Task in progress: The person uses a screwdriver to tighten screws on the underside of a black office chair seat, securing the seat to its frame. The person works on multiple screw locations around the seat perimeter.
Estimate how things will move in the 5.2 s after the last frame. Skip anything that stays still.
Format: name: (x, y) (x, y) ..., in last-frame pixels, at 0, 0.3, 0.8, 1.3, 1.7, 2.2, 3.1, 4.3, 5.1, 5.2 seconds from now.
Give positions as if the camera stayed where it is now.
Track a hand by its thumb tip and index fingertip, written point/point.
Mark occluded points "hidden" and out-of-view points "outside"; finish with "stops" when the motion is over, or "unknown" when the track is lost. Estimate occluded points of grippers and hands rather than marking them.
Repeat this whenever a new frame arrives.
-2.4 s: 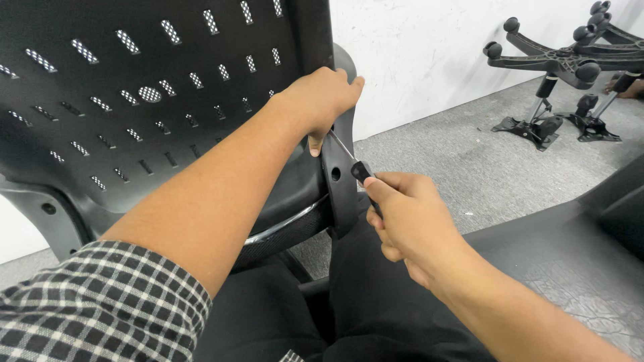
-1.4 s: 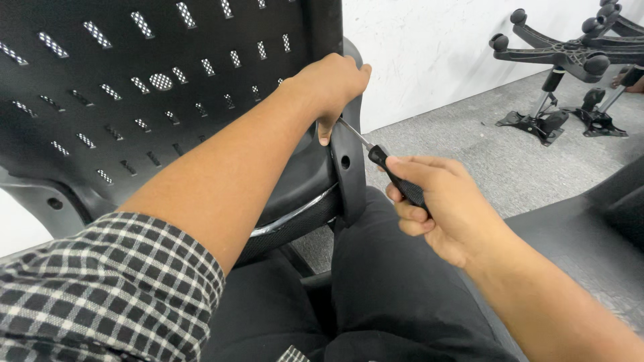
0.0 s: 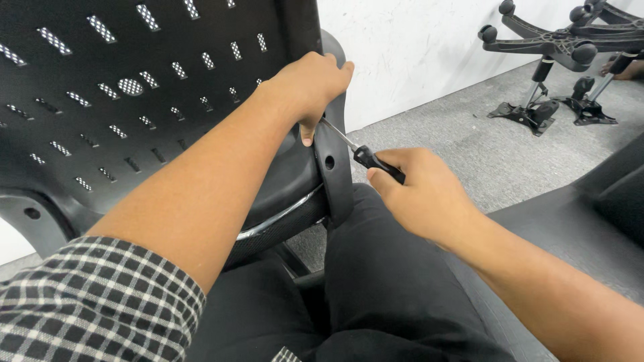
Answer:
black-handled screwdriver: (366, 158) (363, 153) (365, 159) (362, 167) (361, 169) (359, 170) (356, 175) (364, 157) (365, 163) (363, 163)
right hand: (373, 173)/(385, 188) (371, 180)/(386, 169) (368, 174)/(380, 183) (393, 170)/(352, 177) (391, 173)/(351, 179) (378, 178)/(354, 183) (380, 184)/(347, 185) (374, 165)/(383, 194) (378, 175)/(368, 165) (384, 165)/(369, 170)

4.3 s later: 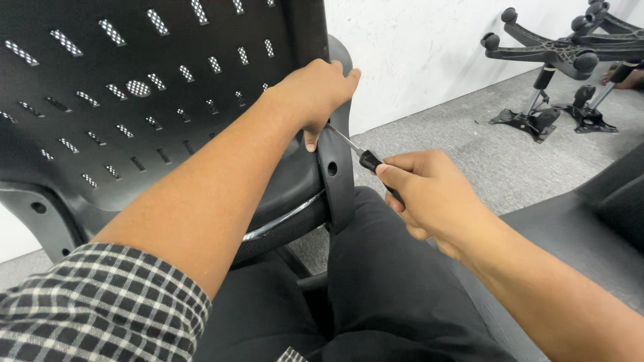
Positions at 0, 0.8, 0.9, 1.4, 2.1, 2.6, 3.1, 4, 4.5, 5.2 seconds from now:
black-handled screwdriver: (371, 162) (372, 167) (369, 168) (365, 169) (368, 167) (365, 164) (364, 174) (363, 173) (363, 171) (367, 164)
right hand: (381, 170)/(390, 199) (384, 179)/(375, 169) (391, 170)/(375, 175) (387, 175)/(373, 182) (378, 182)/(366, 167) (377, 190)/(377, 154) (384, 184)/(365, 183) (385, 181)/(377, 190) (386, 179)/(379, 193) (384, 172)/(369, 169)

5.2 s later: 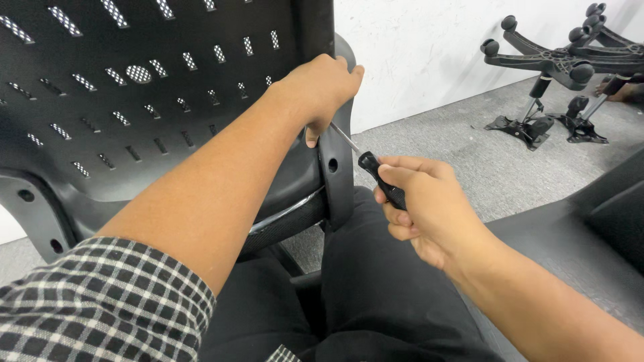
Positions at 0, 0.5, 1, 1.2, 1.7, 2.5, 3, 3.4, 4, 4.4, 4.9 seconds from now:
black-handled screwdriver: (370, 164) (372, 157) (373, 171) (371, 177) (375, 180) (368, 174) (370, 163) (380, 155) (377, 150) stops
left hand: (300, 143)/(356, 65) (304, 143)/(356, 65) (302, 145)/(357, 66) (300, 147)/(358, 68) (303, 149)/(361, 69) (306, 143)/(356, 75) (310, 145)/(351, 72) (315, 128)/(344, 79) (321, 98)/(332, 63) (317, 107)/(330, 78) (310, 112)/(326, 79)
right hand: (387, 172)/(371, 168) (383, 184)/(383, 152) (389, 179)/(377, 181) (397, 183)/(372, 188) (399, 187)/(374, 188) (388, 183)/(375, 188) (387, 170)/(382, 177) (387, 167)/(386, 150) (394, 153)/(386, 153) (397, 155)/(377, 164) (387, 165)/(391, 165)

